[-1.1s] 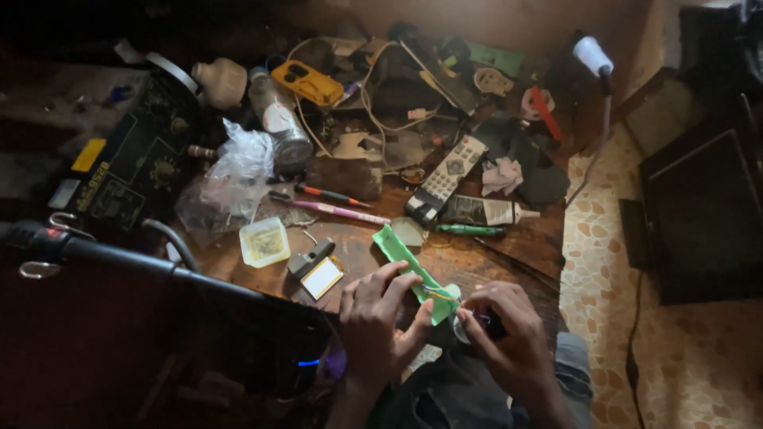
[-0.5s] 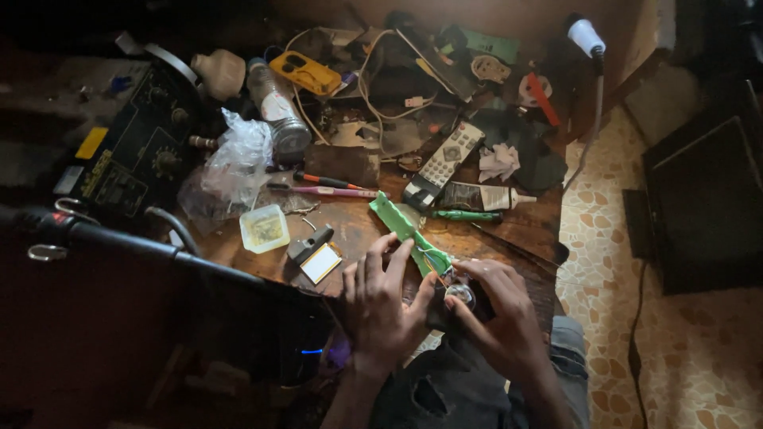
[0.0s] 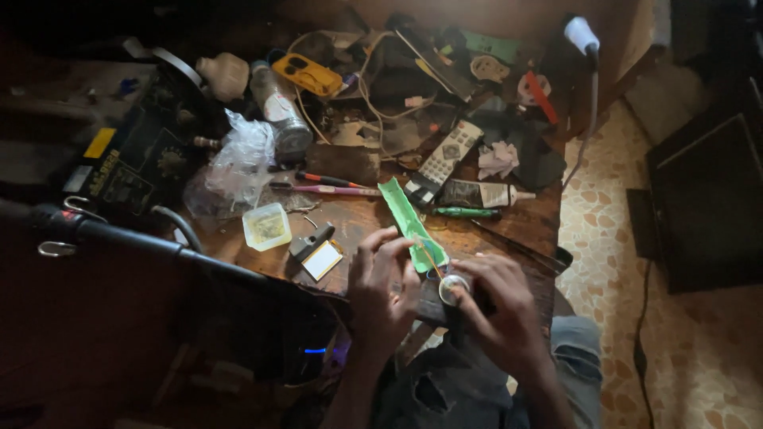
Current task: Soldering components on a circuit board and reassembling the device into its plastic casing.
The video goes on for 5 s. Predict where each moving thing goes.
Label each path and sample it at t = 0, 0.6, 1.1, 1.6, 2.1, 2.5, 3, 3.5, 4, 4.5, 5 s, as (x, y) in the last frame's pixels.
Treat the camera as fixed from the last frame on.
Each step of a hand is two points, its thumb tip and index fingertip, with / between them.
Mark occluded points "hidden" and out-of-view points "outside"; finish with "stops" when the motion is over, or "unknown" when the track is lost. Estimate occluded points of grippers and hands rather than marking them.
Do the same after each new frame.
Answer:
purple cylindrical battery: hidden hidden hidden hidden (262, 153) (261, 149) (262, 151) (247, 142) (469, 258) (470, 263) (470, 266)
crumpled clear plastic bag: (236, 166) (236, 166) (236, 166) (236, 166) (206, 149) (204, 148) (205, 149) (207, 140) (207, 162) stops
left hand: (406, 263)/(411, 242) (453, 283)/(448, 273) (450, 279)/(447, 270) (380, 254)/(380, 248) (257, 163)/(246, 159) (263, 163)/(244, 146) (271, 159)/(243, 144) (243, 152)/(232, 150) (461, 274)/(447, 252) (460, 280)/(443, 245) (467, 278)/(451, 255)
right hand: (452, 290)/(451, 266) (470, 282)/(470, 259) (467, 287)/(465, 275) (470, 286)/(465, 277) (469, 287)/(466, 281) (467, 288)/(464, 283) (469, 289)/(466, 284) (469, 291)/(466, 288) (486, 282)/(480, 263) (489, 270)/(483, 250) (484, 271)/(474, 252)

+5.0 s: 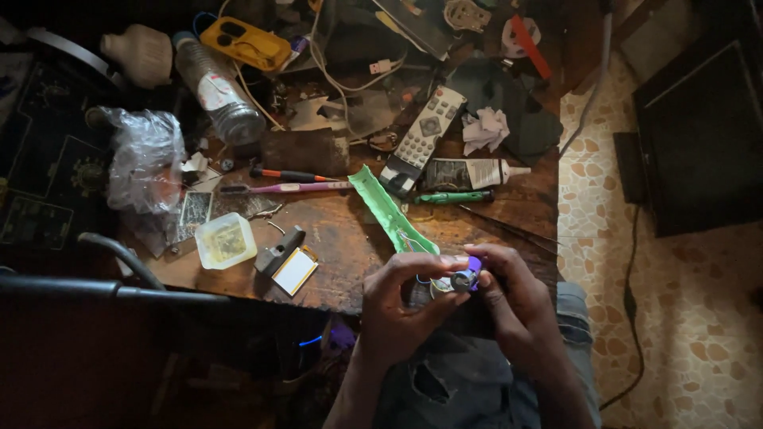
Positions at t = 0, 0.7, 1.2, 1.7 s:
purple cylindrical battery: (467, 274) (435, 247) (317, 231) (299, 231)
left hand: (466, 295)/(444, 270) (413, 271)/(411, 253) (321, 251)/(317, 243) (357, 271)/(360, 248)
right hand: (482, 275)/(470, 252) (495, 277)/(497, 241) (495, 283)/(487, 269) (514, 232)/(511, 218)

